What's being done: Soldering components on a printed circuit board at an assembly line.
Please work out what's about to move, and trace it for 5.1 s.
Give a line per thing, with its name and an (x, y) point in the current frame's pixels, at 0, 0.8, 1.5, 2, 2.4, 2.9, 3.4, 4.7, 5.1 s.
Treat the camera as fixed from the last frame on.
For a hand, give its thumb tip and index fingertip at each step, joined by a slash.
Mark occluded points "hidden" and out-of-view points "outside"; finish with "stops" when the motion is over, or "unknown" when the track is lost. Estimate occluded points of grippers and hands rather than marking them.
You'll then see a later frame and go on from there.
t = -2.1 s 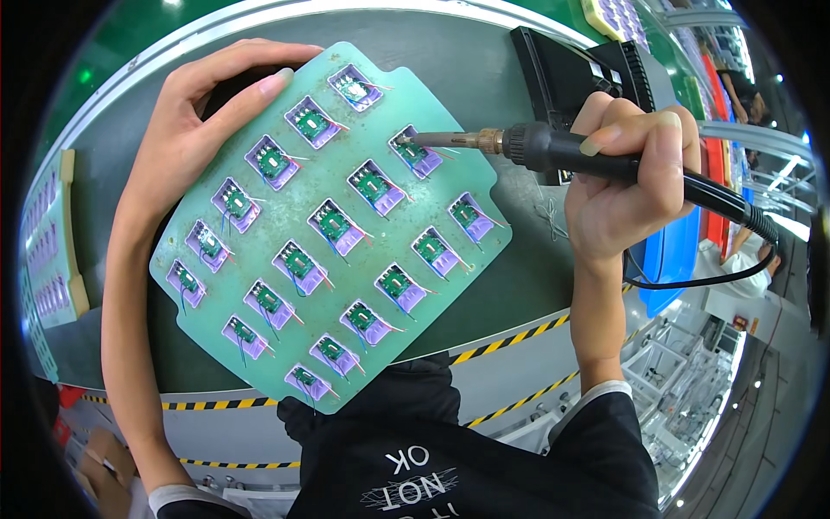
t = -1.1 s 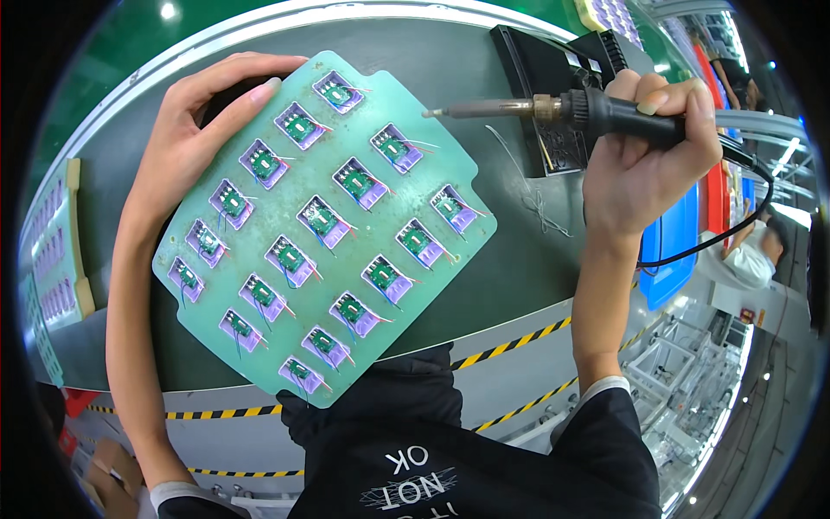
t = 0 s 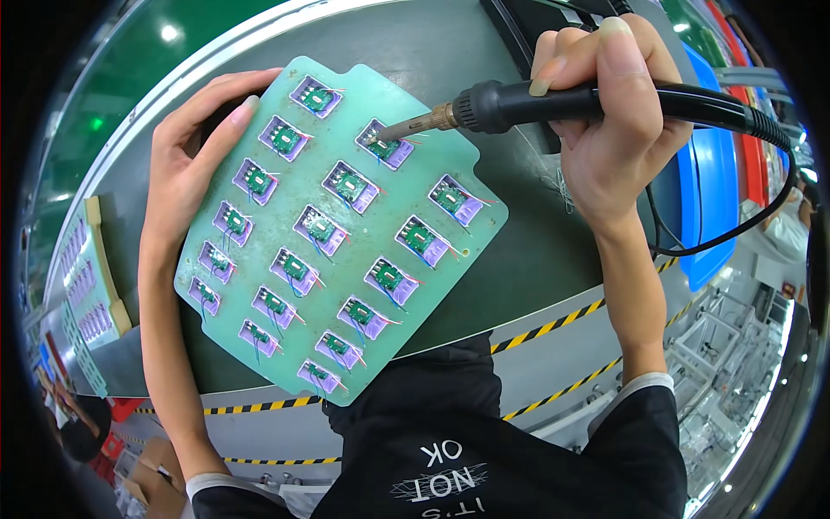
soldering iron: (508, 105) (540, 90) (625, 128) (628, 143) (616, 152) (612, 158) (588, 158) (541, 229) (535, 226)
green slotted cover plate: hidden (319, 231) (326, 233) (317, 245) (319, 245) (322, 245) (329, 243) (341, 234) (331, 242)
yellow tray of purple circuit modules: hidden (318, 232) (319, 230) (314, 243) (316, 243) (319, 243) (325, 242) (341, 232) (331, 239)
right hand: (624, 42)/(572, 81) (665, 12)/(631, 60) (746, 109)/(692, 127) (742, 113)/(698, 143) (728, 110)/(684, 144) (734, 111)/(682, 141) (716, 116)/(668, 151) (682, 187)/(623, 211) (663, 187)/(628, 199)

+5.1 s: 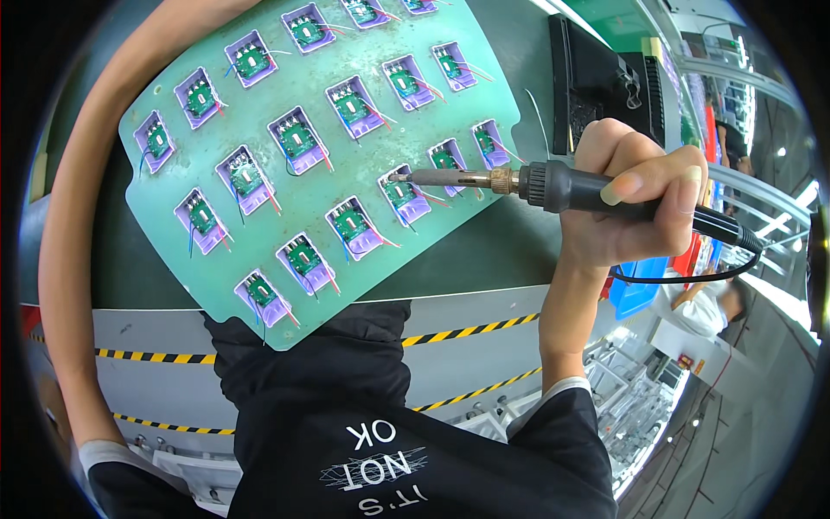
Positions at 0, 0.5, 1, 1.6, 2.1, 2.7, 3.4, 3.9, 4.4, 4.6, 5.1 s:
soldering iron: (555, 186) (555, 187) (562, 189) (654, 150) (664, 128) (678, 152) (615, 171) (637, 178) (632, 185) (618, 192) (598, 203)
green slotted cover plate: (322, 134) (319, 132) (319, 130) (323, 132) (304, 153) (316, 152) (374, 154) (435, 162) (447, 179) (441, 163) (411, 109)
yellow tray of purple circuit modules: (323, 131) (321, 129) (320, 128) (325, 127) (303, 150) (316, 152) (372, 154) (434, 162) (446, 179) (441, 163) (412, 109)
left hand: outside outside outside outside outside (114, 298)/(138, 226) (215, 276)/(223, 230) (312, 234)/(286, 202) (292, 233)/(279, 186) (273, 211)/(292, 157) (258, 162)/(282, 131)
right hand: (679, 183)/(643, 187) (695, 185)/(638, 193) (706, 188)/(642, 194) (741, 168)/(699, 170) (713, 132)/(691, 144) (711, 135)/(694, 157) (677, 142)/(648, 165) (691, 158)/(669, 177) (685, 160)/(666, 182) (674, 166)/(650, 188) (659, 172)/(630, 197)

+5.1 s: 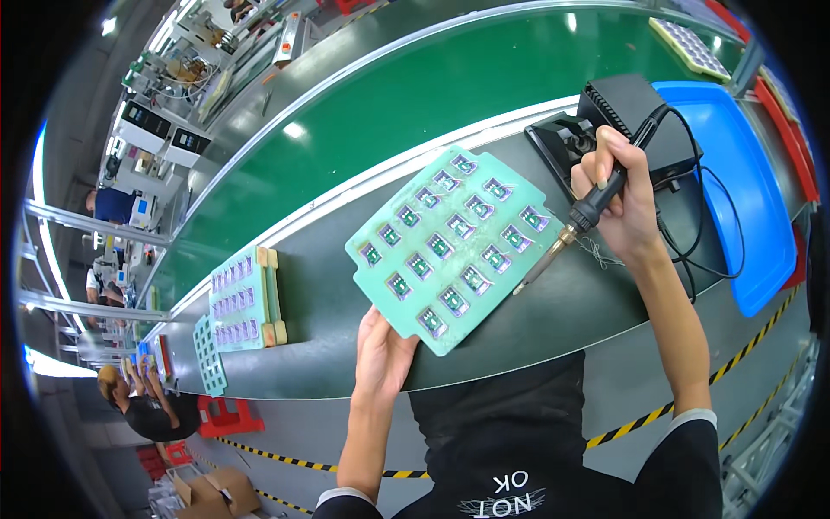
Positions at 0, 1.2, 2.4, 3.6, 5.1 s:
soldering iron: (587, 210) (581, 206) (605, 214) (575, 209) (544, 197)
green slotted cover plate: (451, 240) (437, 77) (193, 250) (208, 349) (218, 350)
yellow tray of purple circuit modules: (451, 240) (440, 83) stops
green-covered tray of purple circuit modules: (240, 301) (240, 301) (240, 301) (240, 301) (422, 280)
left hand: (387, 301)/(398, 282) (429, 114)/(451, 116) (172, 315)/(181, 305) (196, 361)/(213, 371) (366, 212)/(382, 200)
right hand: (611, 133)/(611, 180) (601, 137)/(598, 176) (610, 140)/(618, 168) (573, 142)/(580, 171) (542, 121)/(551, 164)

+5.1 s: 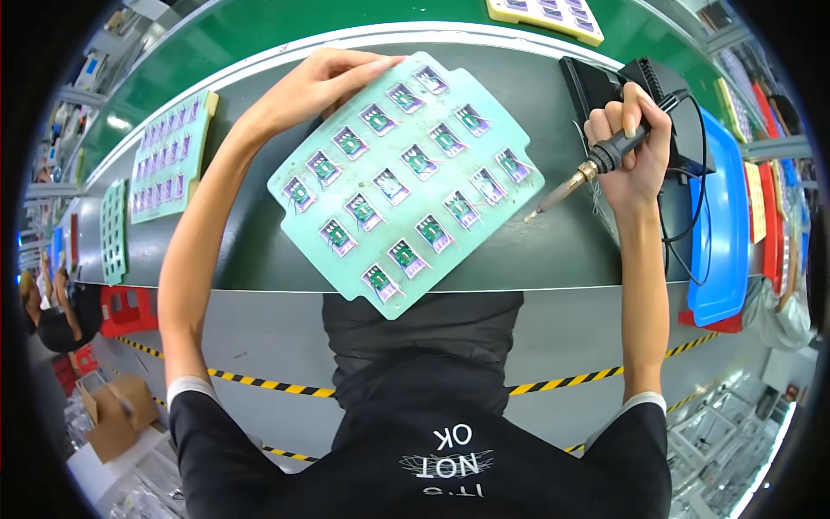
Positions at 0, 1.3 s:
soldering iron: (606, 154) (636, 174)
green-covered tray of purple circuit modules: (406, 179) (454, 209)
left hand: (379, 72)/(397, 68) (444, 59)/(465, 56)
right hand: (644, 94)/(633, 132) (655, 103)/(652, 137)

